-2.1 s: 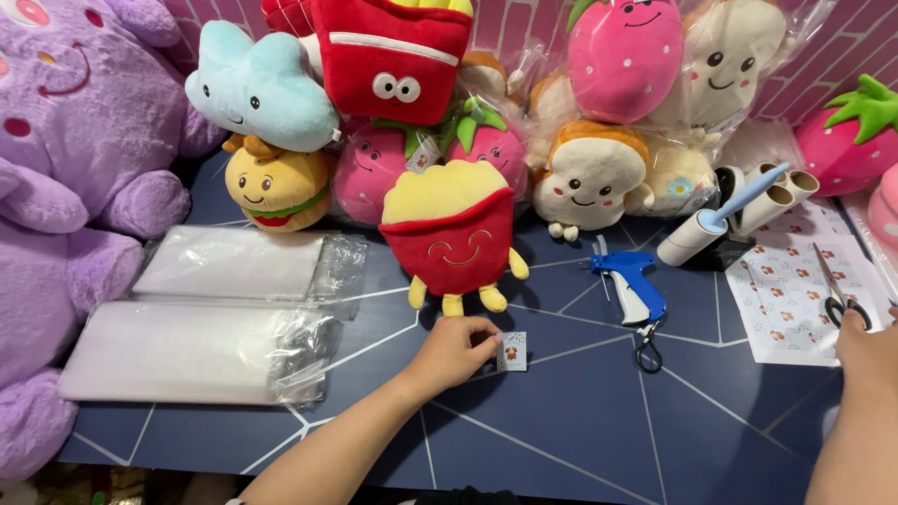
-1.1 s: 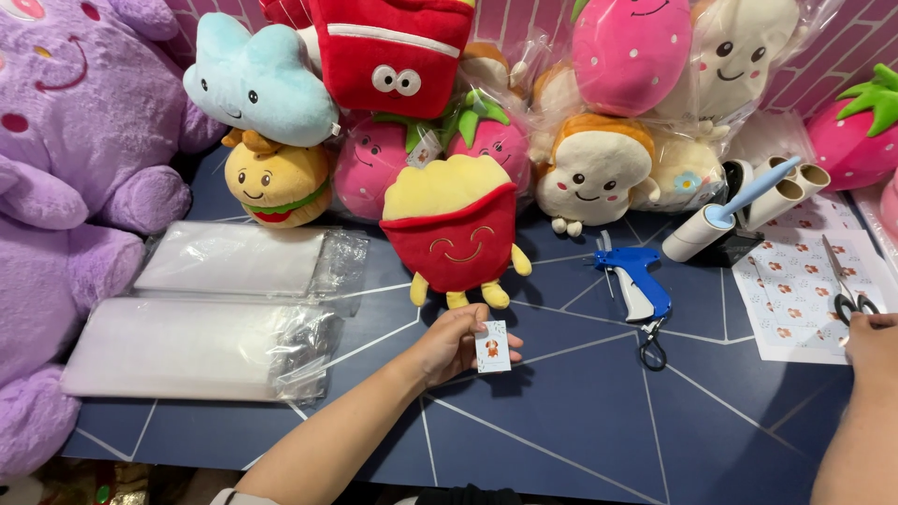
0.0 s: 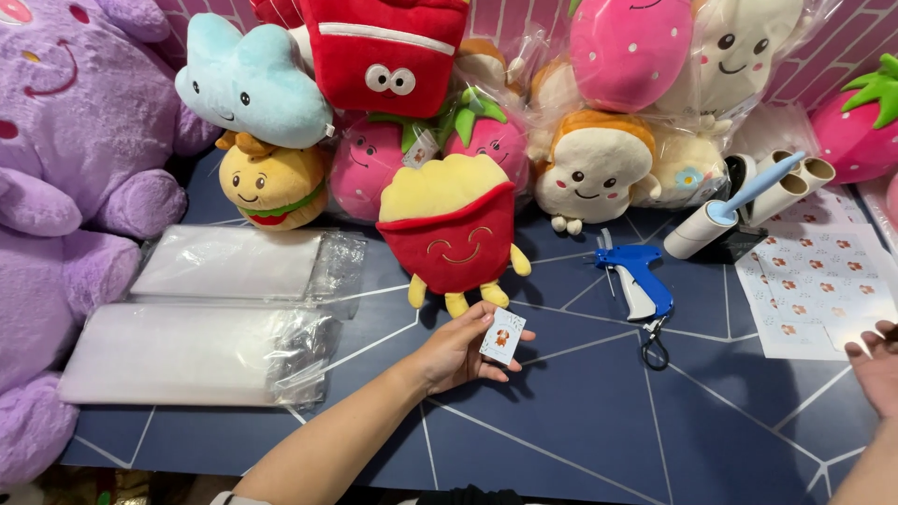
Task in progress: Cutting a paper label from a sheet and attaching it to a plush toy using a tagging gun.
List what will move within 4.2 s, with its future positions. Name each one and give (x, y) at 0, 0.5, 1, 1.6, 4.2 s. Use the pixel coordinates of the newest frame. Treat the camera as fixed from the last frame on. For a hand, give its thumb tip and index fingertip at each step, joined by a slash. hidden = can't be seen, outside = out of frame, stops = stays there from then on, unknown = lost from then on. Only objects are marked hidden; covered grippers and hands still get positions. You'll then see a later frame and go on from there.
black-handled scissors: (887, 331) (702, 323) (578, 362) (581, 361) hidden
left hand: (495, 313)/(504, 322) (497, 315)/(509, 320) (499, 318)/(497, 332) (502, 320)/(496, 337) (505, 333)/(524, 330)
right hand: outside/(895, 323) (673, 347)/(670, 338) (604, 370)/(598, 406) (607, 379)/(607, 402) unknown

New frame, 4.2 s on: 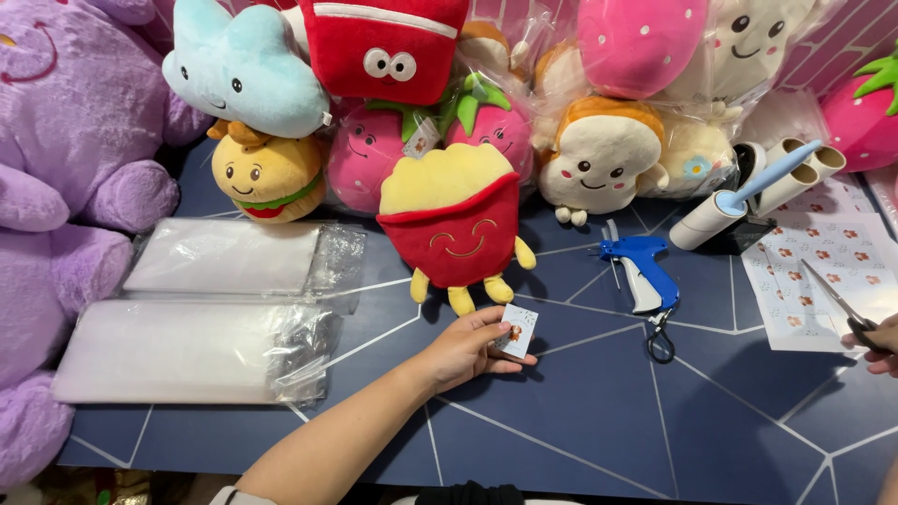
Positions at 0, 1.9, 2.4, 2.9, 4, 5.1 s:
blue tagging gun: (643, 264) (643, 264) (643, 264) (643, 264) (590, 306) (568, 319)

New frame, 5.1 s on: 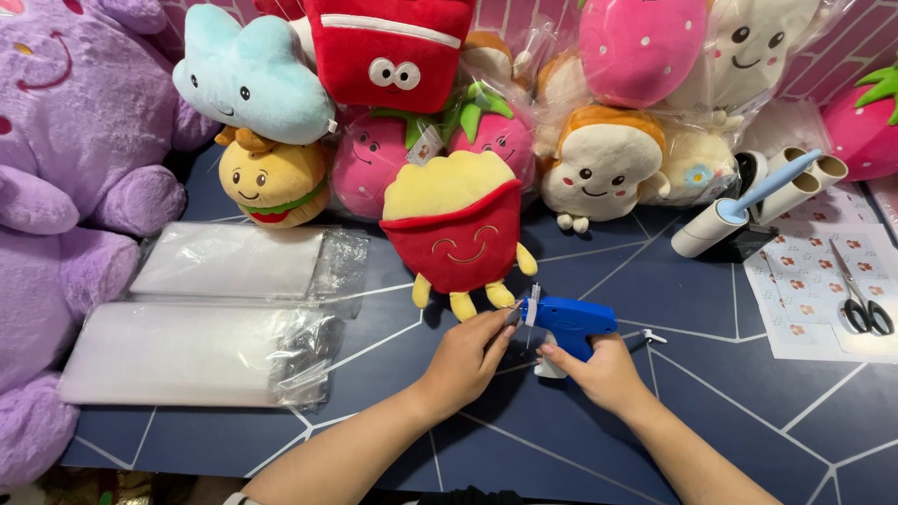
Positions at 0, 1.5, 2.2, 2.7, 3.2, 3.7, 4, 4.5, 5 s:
small paper label with bear print: (525, 338) (552, 296) (540, 332) (539, 329) (530, 325) (531, 326) (529, 326) (527, 321) (517, 310)
blue tagging gun: (572, 324) (586, 271) (579, 318) (575, 312) stops
smiling fries plush with yellow limbs: (455, 229) (461, 252) (466, 296) stops
left hand: (513, 327)/(523, 313) (437, 239)/(434, 240) (470, 285)/(455, 283) (488, 299)/(478, 277) (476, 280)/(468, 283) (494, 293)/(488, 284) (493, 293)/(489, 290) stops
right hand: (541, 353)/(551, 329) (555, 281)/(558, 278) (538, 322)/(550, 323) (536, 319)/(544, 326) (535, 319)/(539, 323) (538, 322)/(542, 324) (536, 322)/(542, 326) (531, 322)/(544, 327) (530, 321)/(537, 325)

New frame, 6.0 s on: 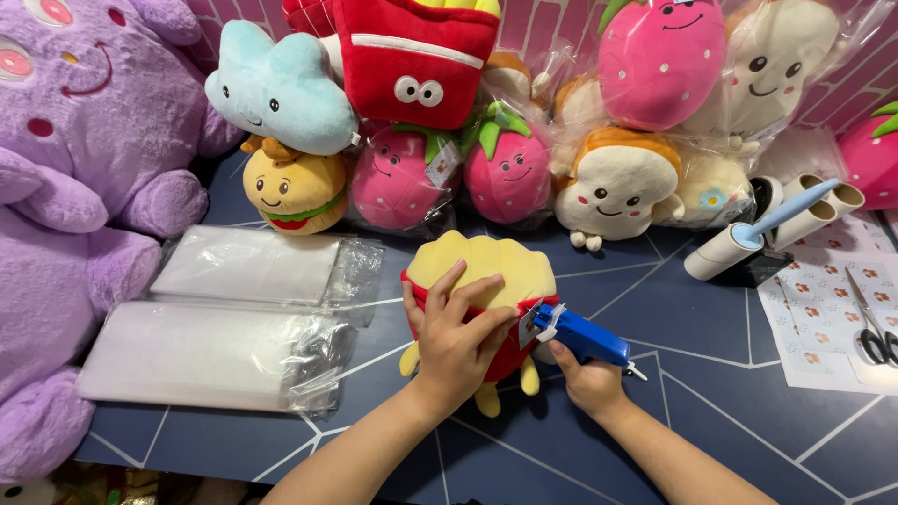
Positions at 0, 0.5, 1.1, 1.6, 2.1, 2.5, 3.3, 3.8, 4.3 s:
small paper label with bear print: (528, 327) (527, 330) (532, 322) (546, 320) (554, 332) (559, 331) (543, 301) (524, 286) (534, 268)
blue tagging gun: (582, 335) (577, 354) (584, 338) (593, 331) (606, 338) (613, 332) (612, 324) (628, 307) (643, 290)
smiling fries plush with yellow limbs: (478, 313) (481, 312) (487, 314) (497, 329) (507, 336) (509, 335) (488, 304) (465, 293) (472, 283)
left hand: (514, 317)/(510, 316) (504, 318)/(510, 316) (482, 305)/(491, 290) (475, 292)/(473, 274) (469, 285)/(476, 275) (456, 283)/(464, 257) (448, 274)/(440, 251) (419, 257)/(411, 237) (430, 265)/(412, 236)
right hand: (544, 336)/(543, 334) (553, 359)/(545, 339) (558, 343)/(556, 318) (562, 327)/(553, 337) (565, 333)/(571, 341) (575, 327)/(580, 348) (584, 323)/(574, 325) (601, 304)/(579, 314) (625, 296)/(626, 284)

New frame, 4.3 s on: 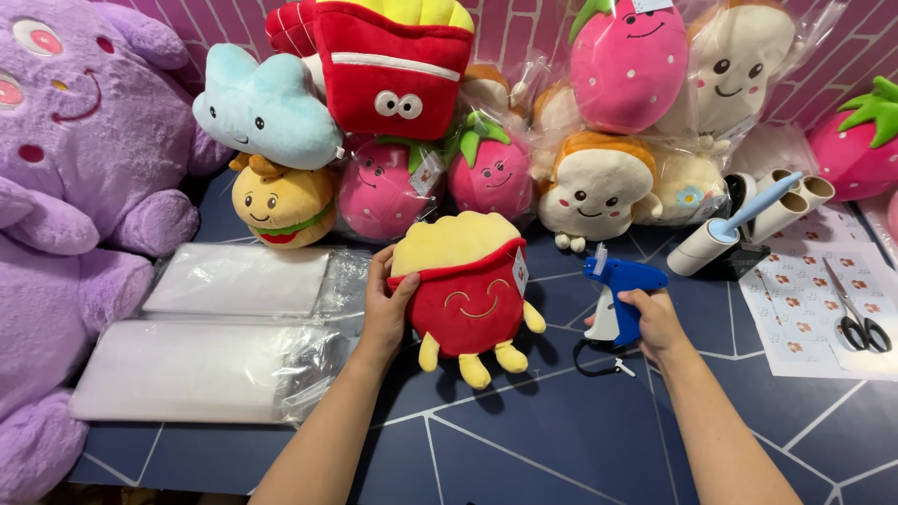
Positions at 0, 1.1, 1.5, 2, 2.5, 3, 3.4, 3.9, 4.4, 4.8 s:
small paper label with bear print: (521, 272) (517, 267) (524, 277) (527, 282) (527, 301) (529, 299) (531, 278) (505, 256) stops
blue tagging gun: (623, 288) (813, 277) (801, 279) stops
smiling fries plush with yellow limbs: (462, 289) (463, 284) (468, 288) (470, 289) (473, 294) (473, 295) (483, 266) (470, 226) (465, 235) (466, 234)
left hand: (419, 273)/(402, 246) (409, 266)/(399, 247) (414, 267)/(405, 250) (416, 270)/(407, 248) (427, 274)/(410, 245) (429, 277)/(408, 246) (441, 271)/(410, 244) (453, 263)/(389, 212) (449, 267)/(385, 219) (424, 267)/(373, 232)
right hand: (611, 295)/(612, 284) (844, 293)/(831, 287) (838, 286)/(835, 283) (588, 288)/(586, 276) (532, 308)/(542, 307) (528, 311)/(542, 289) (523, 288)/(540, 243) (491, 260)/(521, 214) (490, 270)/(514, 229) (534, 322)/(534, 308)

